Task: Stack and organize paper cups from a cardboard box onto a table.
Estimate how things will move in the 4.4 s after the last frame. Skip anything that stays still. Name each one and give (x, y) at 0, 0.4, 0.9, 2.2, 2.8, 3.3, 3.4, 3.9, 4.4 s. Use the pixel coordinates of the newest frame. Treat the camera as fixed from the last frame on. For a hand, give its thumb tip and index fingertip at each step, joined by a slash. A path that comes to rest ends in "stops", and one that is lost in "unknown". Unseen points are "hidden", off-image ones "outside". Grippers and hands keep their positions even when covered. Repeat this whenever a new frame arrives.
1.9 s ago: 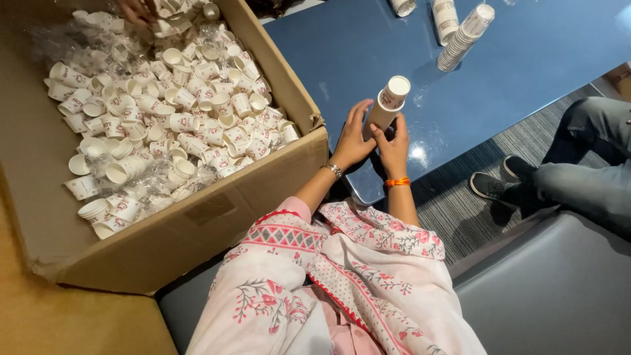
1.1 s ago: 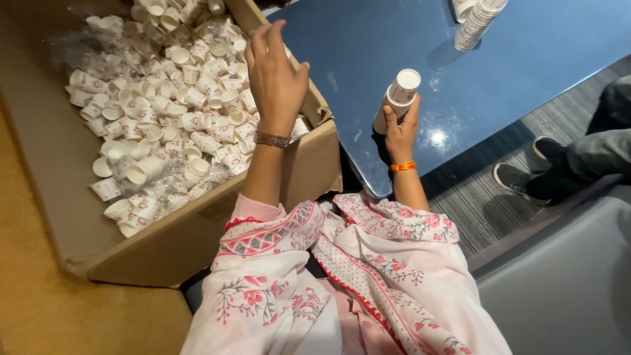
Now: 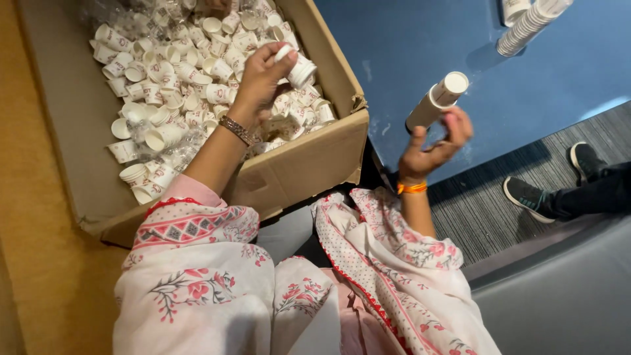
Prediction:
tall stack of white paper cups: (436, 103) (436, 103) (436, 103) (436, 103) (439, 96) (442, 97) (440, 98) (435, 102) (446, 114)
few nested white paper cups: (296, 66) (319, 94) (319, 93) (324, 86) (313, 96) hidden hidden hidden hidden
white paper cup: hidden hidden hidden (385, 90) (462, 78) hidden hidden hidden hidden
left hand: (297, 52)/(293, 47) (326, 93)/(322, 80) (332, 100)/(330, 87) (337, 93)/(337, 78) (325, 107)/(317, 89) (264, 81)/(252, 69) (271, 73)/(262, 59) (285, 24)/(268, 9) (316, 30)/(304, 19)
right hand: (416, 130)/(450, 113) (327, 108)/(335, 78) (324, 110)/(329, 80) (379, 102)/(398, 93) (439, 80)/(464, 66) (425, 104)/(463, 92) (421, 108)/(456, 93) (408, 118)/(430, 109) (407, 124)/(429, 119)

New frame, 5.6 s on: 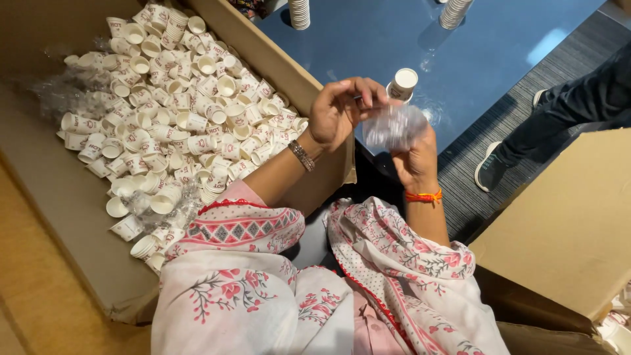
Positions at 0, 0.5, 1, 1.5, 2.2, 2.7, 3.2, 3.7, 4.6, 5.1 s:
tall stack of white paper cups: (399, 91) (399, 91) (399, 91) (399, 91) (384, 104) (383, 104) (381, 102) (390, 110) (375, 182) (367, 178)
clear plastic sleeve: (393, 127) (407, 158) (417, 36) (389, 49) (382, 76) (391, 94) (383, 103) (393, 114) (376, 179) (367, 175)
left hand: (350, 78)/(369, 91) (384, 102)/(390, 118) (381, 75)/(392, 84) (370, 70)/(372, 78) (368, 91)/(373, 96) (368, 103)/(372, 113) (362, 117)/(360, 118) (370, 112)/(377, 118) (382, 132)/(382, 130) (374, 126)/(385, 136)
right hand: (399, 123)/(398, 119) (400, 111)/(417, 96) (401, 89)/(401, 74) (404, 84)/(402, 61) (398, 104)/(395, 86) (392, 118)/(385, 106) (392, 124)/(389, 122) (397, 127)/(400, 124) (399, 130)/(398, 124) (388, 133)/(395, 126)

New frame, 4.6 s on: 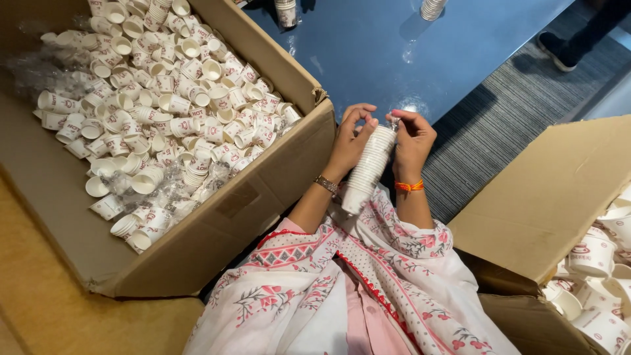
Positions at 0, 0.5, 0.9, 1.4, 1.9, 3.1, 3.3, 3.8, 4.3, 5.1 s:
tall stack of white paper cups: (369, 168) (361, 164) (370, 151) (408, 81) outside (441, 2) stops
clear plastic sleeve: (369, 168) (361, 164) (370, 152) (408, 81) outside (441, 2) stops
left hand: (376, 120)/(375, 119) (368, 114)/(378, 125) (357, 110)/(368, 121) (370, 111)/(371, 112) (372, 118)/(371, 114) (247, 159)/(245, 146) (204, 175)/(207, 159) (213, 166)/(202, 133) (225, 106)/(206, 113) (206, 89)/(208, 88)
right hand: (392, 119)/(391, 112) (382, 121)/(388, 114) (384, 137)/(375, 116) (393, 105)/(408, 88) (432, 27)/(457, 21) (247, 121)/(240, 112) (245, 130)/(239, 121) (254, 133)/(249, 123) (239, 117)/(227, 97) (244, 120)/(225, 81)

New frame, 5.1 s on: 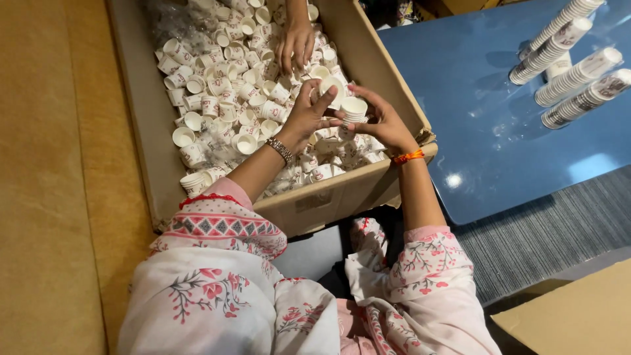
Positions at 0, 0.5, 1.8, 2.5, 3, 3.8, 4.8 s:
stack of white paper cups: (353, 110) (352, 106) (385, 86) (365, 106) (447, 108) (466, 130) (476, 129)
small bunch of white paper cups: hidden hidden (335, 113) (327, 105) (333, 94) (334, 94) (472, 132)
left hand: (335, 88)/(327, 85) (345, 104)/(329, 103) (337, 104)/(331, 107) (334, 88)/(336, 89) (337, 87)/(345, 77) (343, 89)/(341, 84) (486, 153)/(473, 131)
right hand: (350, 128)/(351, 88) (346, 125)/(350, 87) (372, 98)/(396, 63) (357, 116)/(370, 87) (432, 118)/(473, 97) (453, 129)/(473, 125) (493, 165)/(513, 150)

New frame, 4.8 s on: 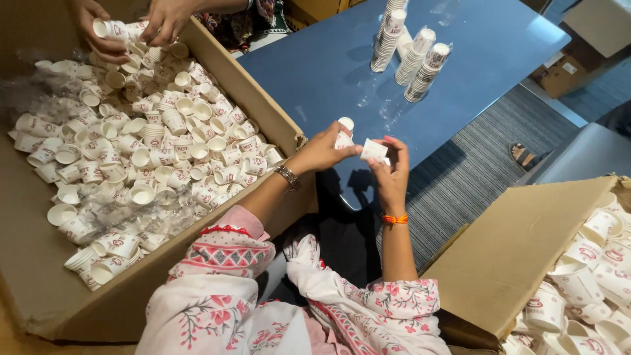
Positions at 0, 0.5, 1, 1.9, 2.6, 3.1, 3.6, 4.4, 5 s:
stack of white paper cups: (347, 131) (346, 131) (344, 137) (363, 138) (363, 145) (358, 144) (354, 144) (350, 145) (347, 134)
small bunch of white paper cups: (344, 134) (352, 111) hidden hidden hidden hidden hidden hidden hidden
white paper cup: (375, 151) (369, 150) (403, 140) hidden hidden hidden hidden hidden hidden
white paper cup: hidden hidden hidden hidden hidden hidden (239, 124) (351, 133) hidden
left hand: (359, 150)/(347, 133) (363, 123)/(351, 100) (356, 144)/(341, 123) (352, 169)/(351, 128) (259, 154)/(258, 139) (241, 161)/(247, 160) (243, 139)/(236, 113) (349, 142)/(345, 126) (375, 116)/(373, 111)
right hand: (368, 159)/(379, 141) (359, 157)/(374, 137) (386, 142)/(424, 134) (350, 142)/(367, 129) (348, 151)/(367, 137) (343, 148)/(360, 135) (340, 150)/(360, 135) (338, 154)/(363, 130) (339, 153)/(358, 134)

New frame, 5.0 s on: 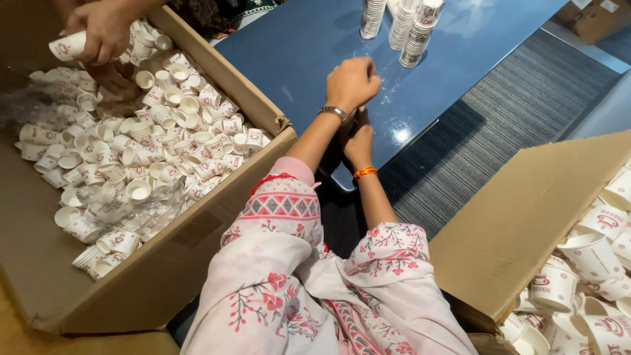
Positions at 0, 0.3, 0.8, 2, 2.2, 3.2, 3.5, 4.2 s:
left hand: (373, 80)/(370, 74) (366, 111)/(344, 100) (363, 118)/(329, 98) (338, 309)/(349, 306) (305, 276)/(315, 272) (267, 158)/(253, 144) (267, 158)/(264, 149) (229, 172)/(219, 161)
right hand: (339, 123)/(357, 101) (344, 120)/(353, 107) (343, 130)/(364, 109) (232, 270)/(219, 298) (222, 230)/(199, 223) (271, 154)/(267, 144) (265, 159)/(259, 147) (252, 158)/(236, 143)

